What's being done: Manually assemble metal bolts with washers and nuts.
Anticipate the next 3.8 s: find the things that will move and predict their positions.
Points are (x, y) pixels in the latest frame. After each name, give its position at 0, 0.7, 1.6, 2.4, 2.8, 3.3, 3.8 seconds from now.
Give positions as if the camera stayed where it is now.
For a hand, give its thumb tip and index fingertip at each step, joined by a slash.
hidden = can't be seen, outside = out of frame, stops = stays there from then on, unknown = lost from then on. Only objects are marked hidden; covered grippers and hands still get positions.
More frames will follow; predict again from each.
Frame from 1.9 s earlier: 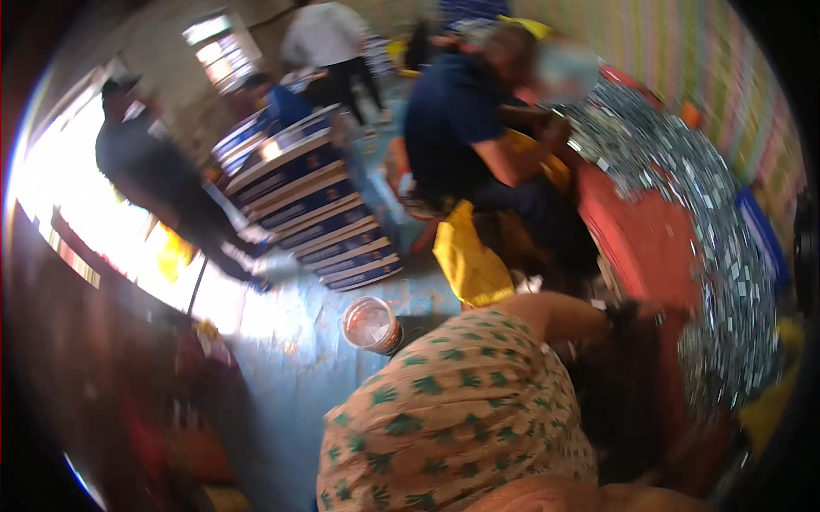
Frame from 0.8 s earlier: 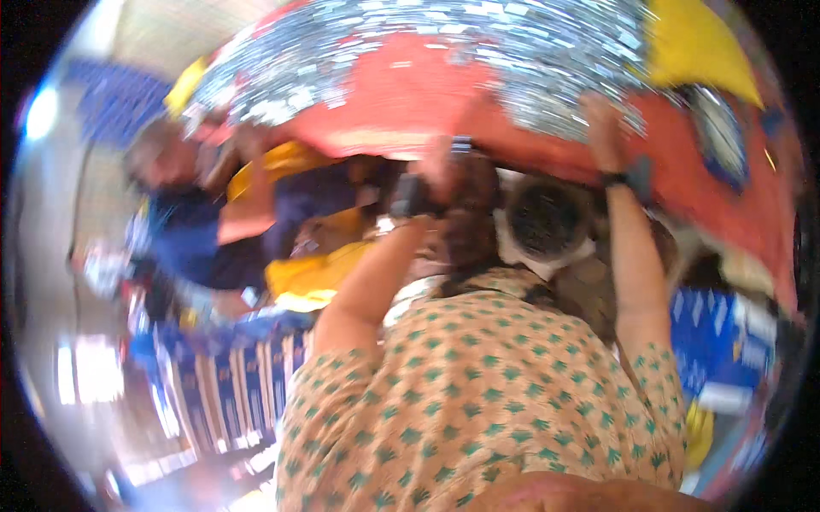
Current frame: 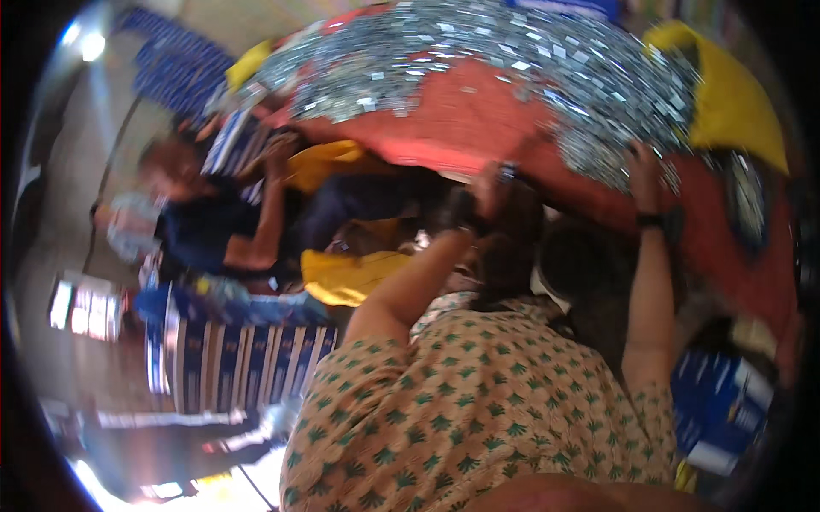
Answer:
bunch of steel bolts: (507, 172) (577, 173) (578, 172) (580, 171) (588, 167) (587, 164) (599, 174)
steel bolt sleeve: hidden (615, 163) (602, 180) (603, 174) (608, 170) (604, 169) (618, 182)
left hand: (509, 179)/(501, 170) (593, 182)/(595, 183) (593, 185)/(594, 181) (600, 178)/(601, 182) (604, 176)/(605, 176) (602, 174)/(599, 174) (613, 186)/(610, 183)
right hand: (627, 152)/(628, 139) (616, 170)/(613, 159) (599, 184)/(597, 165) (621, 161)/(624, 156) (618, 163)/(619, 162) (660, 176)/(662, 172) (660, 185)/(662, 184)

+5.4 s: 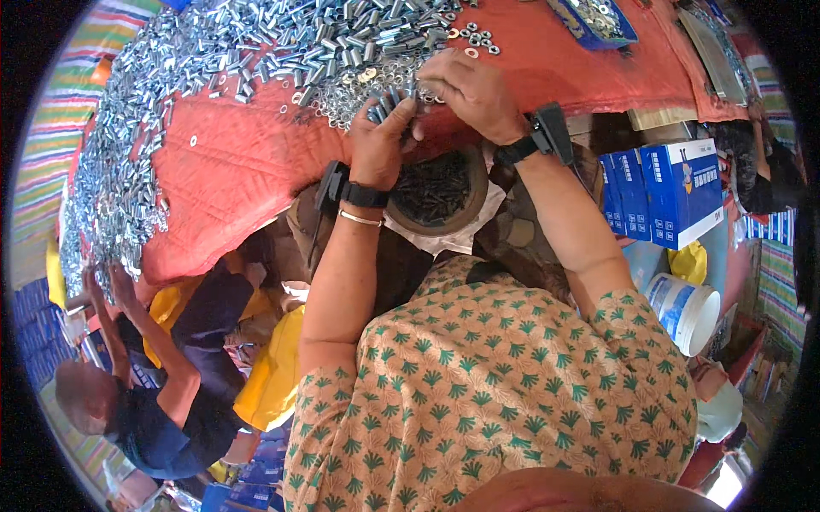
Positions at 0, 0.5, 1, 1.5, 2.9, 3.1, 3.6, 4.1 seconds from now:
bunch of steel bolts: (383, 109) (386, 110) (386, 108) (382, 108) (410, 110) (385, 119) (383, 134) (376, 132)
left hand: (411, 101)/(414, 104) (415, 104)/(410, 101) (415, 105)/(410, 101) (413, 102)/(410, 102) (436, 111)/(433, 105) (414, 112)/(414, 109) (408, 139)/(402, 126) (401, 136)/(398, 125)
right hand: (434, 78)/(433, 70) (470, 67)/(472, 60) (481, 65)/(483, 59) (479, 69)/(477, 63) (448, 69)/(438, 60) (429, 73)/(420, 66) (418, 102)/(414, 94) (405, 100)/(404, 94)

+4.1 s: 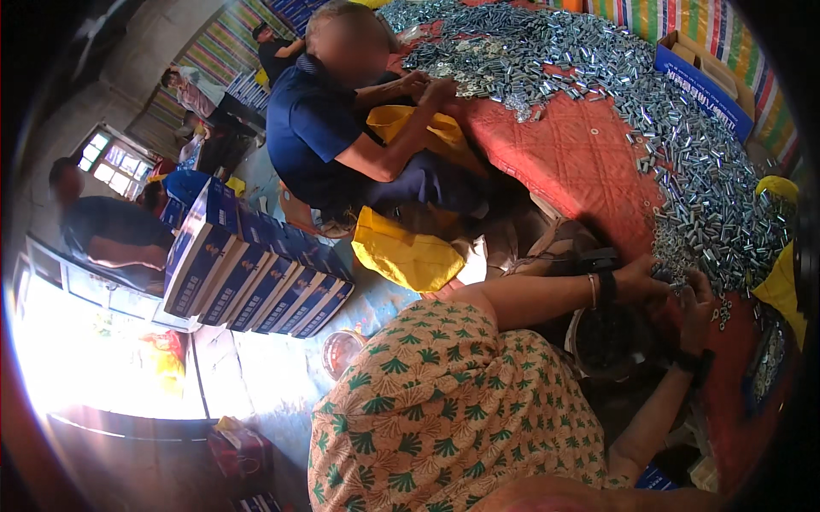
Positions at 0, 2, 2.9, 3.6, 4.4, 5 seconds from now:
bunch of steel bolts: (664, 275) (644, 245) (649, 270) (657, 253) (656, 243) (638, 240)
steel bolt sleeve: hidden hidden hidden (691, 259) (678, 257) (661, 245)
left hand: (667, 292)/(671, 287) (654, 266)/(657, 260) (653, 285)/(656, 286) (667, 267)/(665, 271) (666, 261)/(662, 264) (653, 253)/(648, 258)
right hand: (684, 284)/(686, 281) (681, 272)/(689, 249) (714, 277)/(715, 273) (696, 262)/(695, 253) (680, 260)/(679, 253) (708, 269)/(711, 267)

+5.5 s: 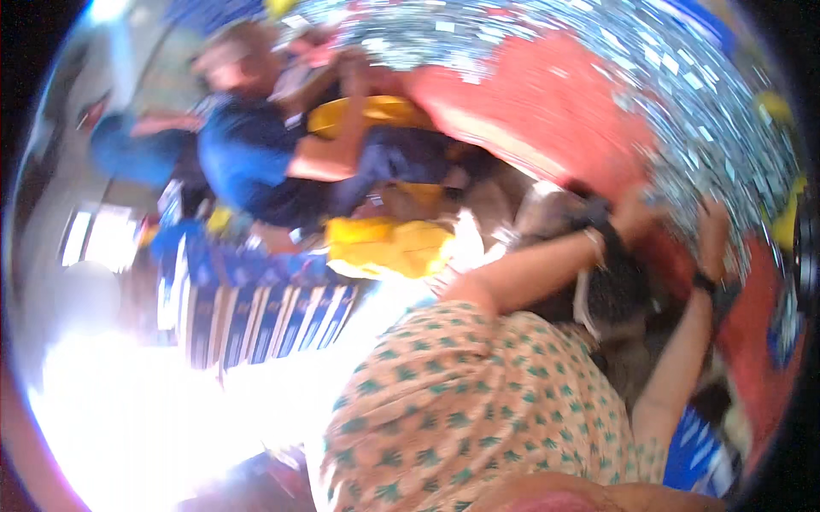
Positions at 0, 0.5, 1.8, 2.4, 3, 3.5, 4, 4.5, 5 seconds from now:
bunch of steel bolts: (653, 196) hidden hidden (657, 202) (655, 202) (657, 204) (664, 220) (664, 219) (660, 209)
steel bolt sleeve: hidden hidden hidden (683, 209) (680, 210) (682, 212) (689, 231) (687, 229) (684, 217)
left hand: (665, 206)/(661, 203) (678, 207)/(673, 204) (663, 203)/(660, 198) (675, 216)/(675, 211) (673, 218)/(672, 212) (675, 222)/(674, 217) (679, 235)/(677, 232) (679, 235)/(677, 236) (678, 225)/(677, 222)
right hand: (698, 203)/(700, 199) (706, 204)/(703, 197) (728, 221)/(731, 216) (701, 258)/(705, 252) (691, 247)/(698, 239) (693, 239)/(697, 236) (707, 229)/(706, 229) (697, 225)/(703, 224) (744, 260)/(746, 256)

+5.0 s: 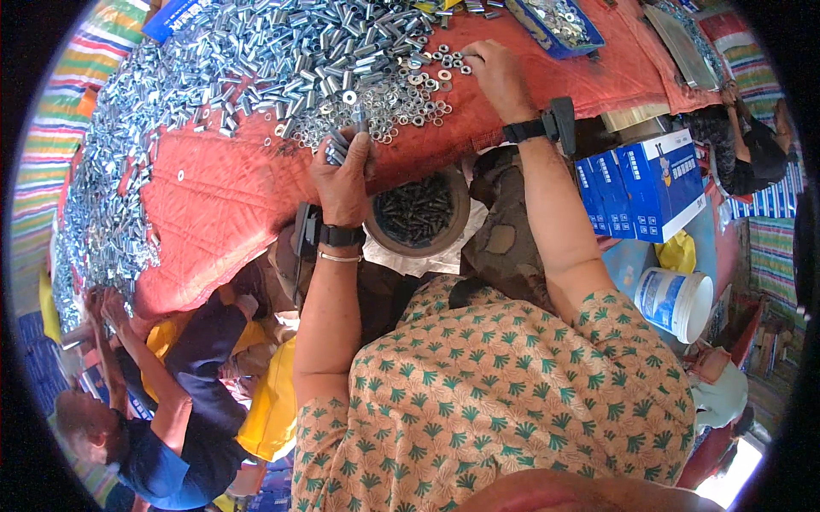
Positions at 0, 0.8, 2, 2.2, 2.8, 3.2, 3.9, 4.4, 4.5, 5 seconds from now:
bunch of steel bolts: (337, 148) (344, 154) hidden hidden hidden (305, 186) (335, 202) (311, 193) (307, 185) (316, 178)
steel bolt sleeve: (361, 122) hidden hidden hidden hidden (321, 157) (377, 181) hidden hidden hidden
steel bolt sleeve: hidden hidden hidden hidden hidden hidden hidden (347, 83) (341, 107) (342, 152)
left hand: (364, 135)/(363, 132) (373, 144)/(370, 137) (379, 176)/(368, 156) (380, 174)/(368, 155) (363, 171)/(363, 162) (330, 167)/(330, 166) (358, 191)/(363, 194) (339, 181)/(345, 178) (333, 169)/(338, 167) (336, 170)/(337, 173)
right hand: (466, 57)/(464, 52) (395, 96)/(392, 90) (381, 135)/(379, 133) (384, 134)/(375, 135) (359, 131)/(359, 127) (354, 157)/(331, 117) (375, 85)/(368, 76) (353, 87)/(348, 82) (349, 108)/(341, 100) (353, 147)/(341, 139)

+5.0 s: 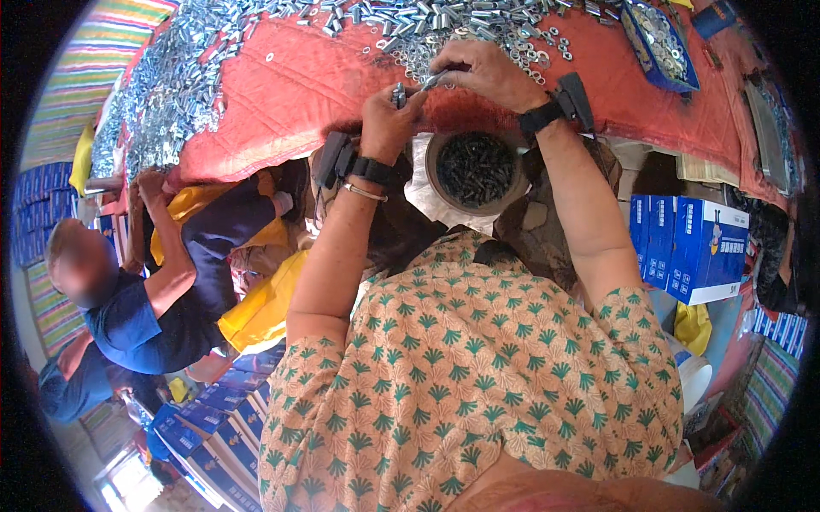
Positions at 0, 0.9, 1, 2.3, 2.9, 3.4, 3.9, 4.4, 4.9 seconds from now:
bunch of steel bolts: (398, 96) (382, 105) (383, 105) (449, 98) (441, 101) (441, 98) (438, 97) (446, 97) (443, 105)
steel bolt sleeve: (432, 81) (409, 80) (409, 81) (482, 82) (471, 83) (469, 81) (467, 82) (478, 85) (477, 98)
steel hex nut: hidden hidden hidden hidden hidden hidden (555, 46) (490, 66) (486, 85)
left hand: (421, 96)/(420, 99) (413, 87)/(420, 90) (412, 89)/(419, 93) (477, 91)/(480, 99) (468, 90)/(471, 96) (467, 88)/(470, 94) (465, 86)/(466, 88) (472, 93)/(475, 94) (472, 103)/(474, 107)
right hand: (445, 78)/(436, 67) (451, 83)/(453, 77) (454, 80)/(457, 74) (497, 68)/(492, 64) (484, 64)/(481, 59) (482, 64)/(483, 59) (549, 50)/(562, 50) (497, 72)/(493, 57) (492, 91)/(483, 77)

